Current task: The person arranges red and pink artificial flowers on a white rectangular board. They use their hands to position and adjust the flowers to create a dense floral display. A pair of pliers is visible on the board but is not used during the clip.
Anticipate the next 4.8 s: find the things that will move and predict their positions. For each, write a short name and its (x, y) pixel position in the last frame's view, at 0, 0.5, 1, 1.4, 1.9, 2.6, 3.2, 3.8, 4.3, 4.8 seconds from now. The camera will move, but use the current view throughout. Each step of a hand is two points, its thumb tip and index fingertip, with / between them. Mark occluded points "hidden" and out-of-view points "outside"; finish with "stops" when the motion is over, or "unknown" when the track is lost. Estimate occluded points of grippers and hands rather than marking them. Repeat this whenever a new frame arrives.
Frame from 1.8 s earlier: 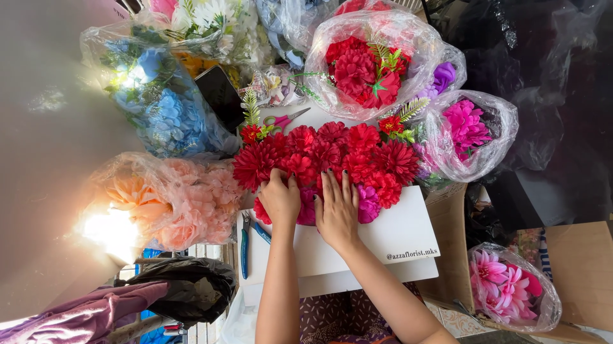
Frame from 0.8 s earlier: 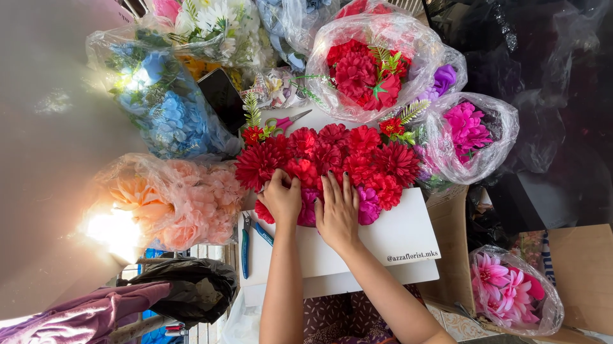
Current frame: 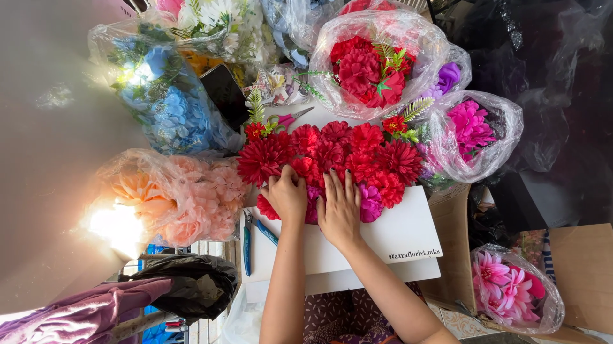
large dark red artificial dahlia: (262, 161) (262, 161) (262, 161) (271, 158) (270, 158) (271, 160) (273, 160) stops
left hand: (299, 181)/(295, 182) (311, 171)/(309, 169) (284, 170)/(279, 161) (269, 170)/(262, 166) (264, 171)/(261, 169) (276, 168)/(273, 168) (298, 175)/(302, 180) (376, 176)/(373, 159) (374, 182)/(378, 167) (373, 180)/(378, 167)
right hand: (320, 197)/(324, 175) (323, 198)/(323, 176) (322, 199)/(324, 176) (322, 201)/(324, 177) (322, 200)/(324, 177) (350, 185)/(354, 165) (400, 170)/(395, 154) (396, 174)/(410, 156) (411, 166)/(412, 165) (406, 166)/(407, 160)

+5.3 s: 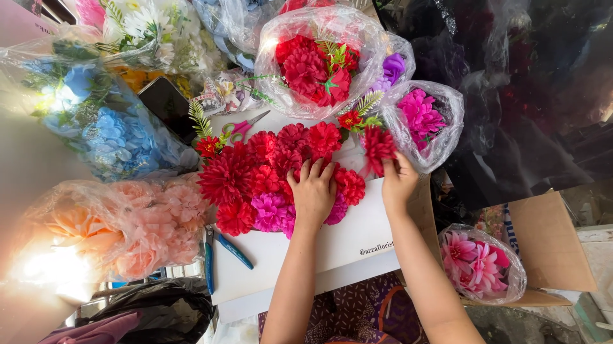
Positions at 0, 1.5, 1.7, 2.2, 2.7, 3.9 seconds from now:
large dark red artificial dahlia: (377, 149) (360, 156) stops
left hand: (331, 181)/(333, 166) (332, 175)/(333, 167) (345, 176)/(344, 173) (350, 190)/(348, 176) (349, 190)/(348, 180) (352, 191)/(351, 191)
right hand: (385, 157)/(387, 150) (373, 155)/(372, 144) (391, 158)/(385, 150) (364, 161)/(365, 156) (364, 158)/(365, 151) (368, 188)/(357, 170)

